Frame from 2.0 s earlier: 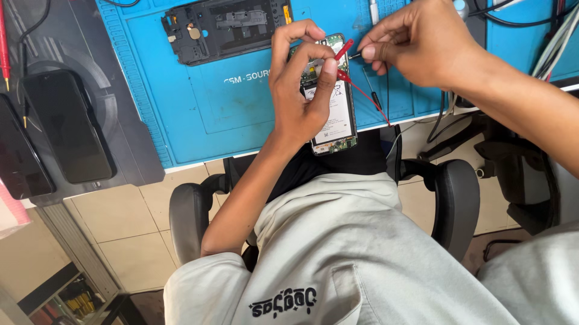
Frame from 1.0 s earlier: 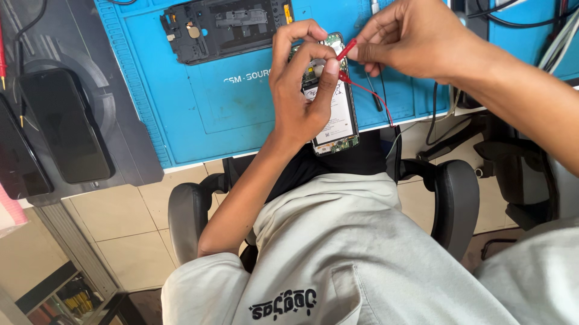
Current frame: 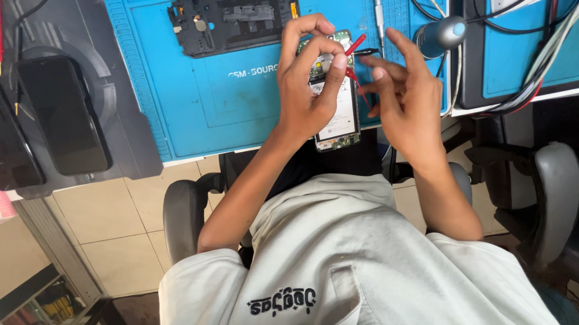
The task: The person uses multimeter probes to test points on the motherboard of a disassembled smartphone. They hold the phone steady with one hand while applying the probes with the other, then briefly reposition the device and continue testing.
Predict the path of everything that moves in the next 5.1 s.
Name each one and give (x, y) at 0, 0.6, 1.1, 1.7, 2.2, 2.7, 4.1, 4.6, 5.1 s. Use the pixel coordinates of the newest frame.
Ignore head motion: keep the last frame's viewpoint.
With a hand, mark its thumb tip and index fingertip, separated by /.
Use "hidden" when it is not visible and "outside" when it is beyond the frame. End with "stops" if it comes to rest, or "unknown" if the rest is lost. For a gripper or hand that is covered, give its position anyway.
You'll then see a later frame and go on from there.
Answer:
opened smartphone with exposed motherboard: (334, 92) (329, 97) (335, 91) (339, 86) stops
short red test probe with clip lead: (354, 47) (357, 52) (376, 57) (367, 73) (353, 84) (350, 82) (359, 84) (362, 90) (374, 80)
black alligator clip lead: (365, 52) (363, 59) (368, 55) (373, 51) stops
left hand: (345, 55)/(339, 59) (347, 62)/(341, 63) (326, 82)/(308, 14) (331, 75)/(316, 34) (319, 71)/(314, 36) stops
right hand: (379, 66)/(389, 31) (350, 86)/(364, 39) (347, 66)/(360, 55) (340, 70)/(351, 63) (327, 71)/(339, 66) (325, 69)/(335, 65) (334, 67)/(344, 65) (336, 71)/(348, 70) (356, 61)/(362, 57)

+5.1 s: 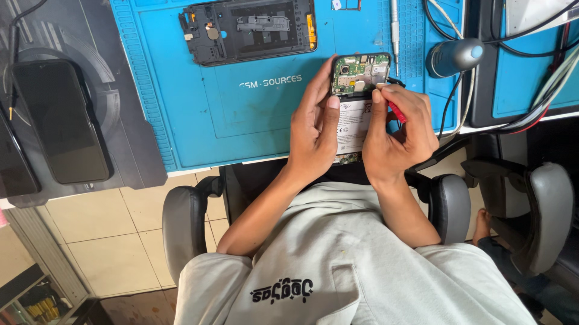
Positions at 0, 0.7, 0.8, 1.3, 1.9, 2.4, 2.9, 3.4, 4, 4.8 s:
short red test probe with clip lead: (395, 110) (403, 112) (403, 112) (402, 114) (399, 114) (398, 114) (399, 114) (387, 127) (381, 120) (379, 118)
right hand: (377, 90)/(386, 88) (387, 89)/(396, 89) (387, 89)/(396, 88) (385, 91)/(394, 91) (382, 91)/(392, 92) (382, 91)/(392, 92) (383, 90)/(392, 92) (367, 102)/(377, 104) (360, 98)/(371, 98) (358, 95)/(367, 96)

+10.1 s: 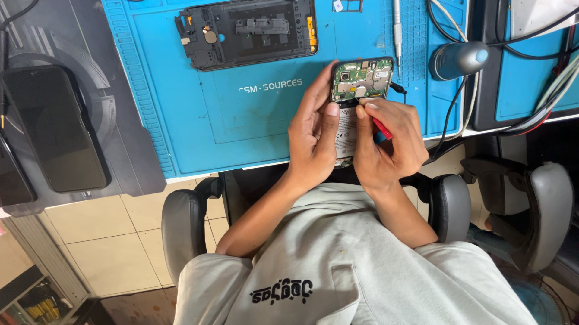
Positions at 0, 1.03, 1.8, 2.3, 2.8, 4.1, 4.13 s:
opened smartphone with exposed motherboard: (355, 110) hidden (355, 111) (355, 111) (354, 111) (379, 132) (380, 132)
short red test probe with clip lead: (381, 127) (382, 129) (380, 128) (380, 127) (381, 127) (425, 140) (426, 141)
black alligator clip lead: (397, 88) hidden (397, 87) (397, 87) (396, 88) (409, 100) (410, 99)
right hand: (360, 105)/(370, 105) (359, 105)/(370, 106) (359, 104)/(368, 105) (359, 104)/(368, 104) (358, 104)/(369, 103) (397, 125)/(410, 121) (398, 126)/(412, 122)

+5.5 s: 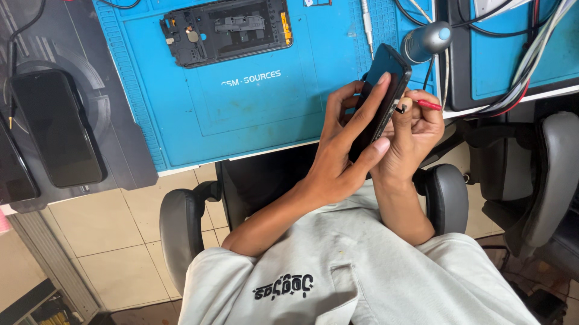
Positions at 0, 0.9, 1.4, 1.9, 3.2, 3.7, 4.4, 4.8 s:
opened smartphone with exposed motherboard: (378, 104) (381, 103) (381, 103) (381, 104) (380, 136) (376, 135) (381, 135) (380, 151)
short red test probe with clip lead: (425, 105) (425, 104) (425, 104) (424, 104) (419, 129) (416, 130) (421, 128) (424, 124)
left hand: (385, 143)/(379, 90) (382, 138)/(382, 91) (383, 139)/(381, 92) (382, 140)/(382, 93) (373, 168)/(383, 113) (372, 168)/(380, 112) (380, 169)/(385, 108) (359, 172)/(386, 106)
right hand: (401, 103)/(410, 95) (403, 104)/(407, 99) (402, 104)/(407, 98) (402, 104)/(407, 98) (399, 125)/(405, 116) (396, 126)/(403, 118) (400, 124)/(408, 116) (404, 121)/(408, 114)

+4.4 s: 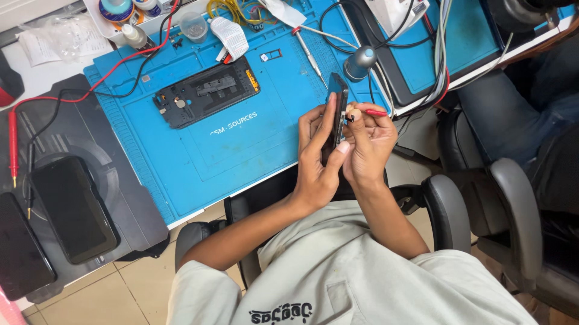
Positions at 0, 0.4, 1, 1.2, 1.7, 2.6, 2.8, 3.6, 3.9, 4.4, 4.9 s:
left hand: (346, 144)/(331, 97) (325, 145)/(333, 97) (351, 144)/(333, 96) (349, 141)/(333, 96) (346, 139)/(334, 95) stops

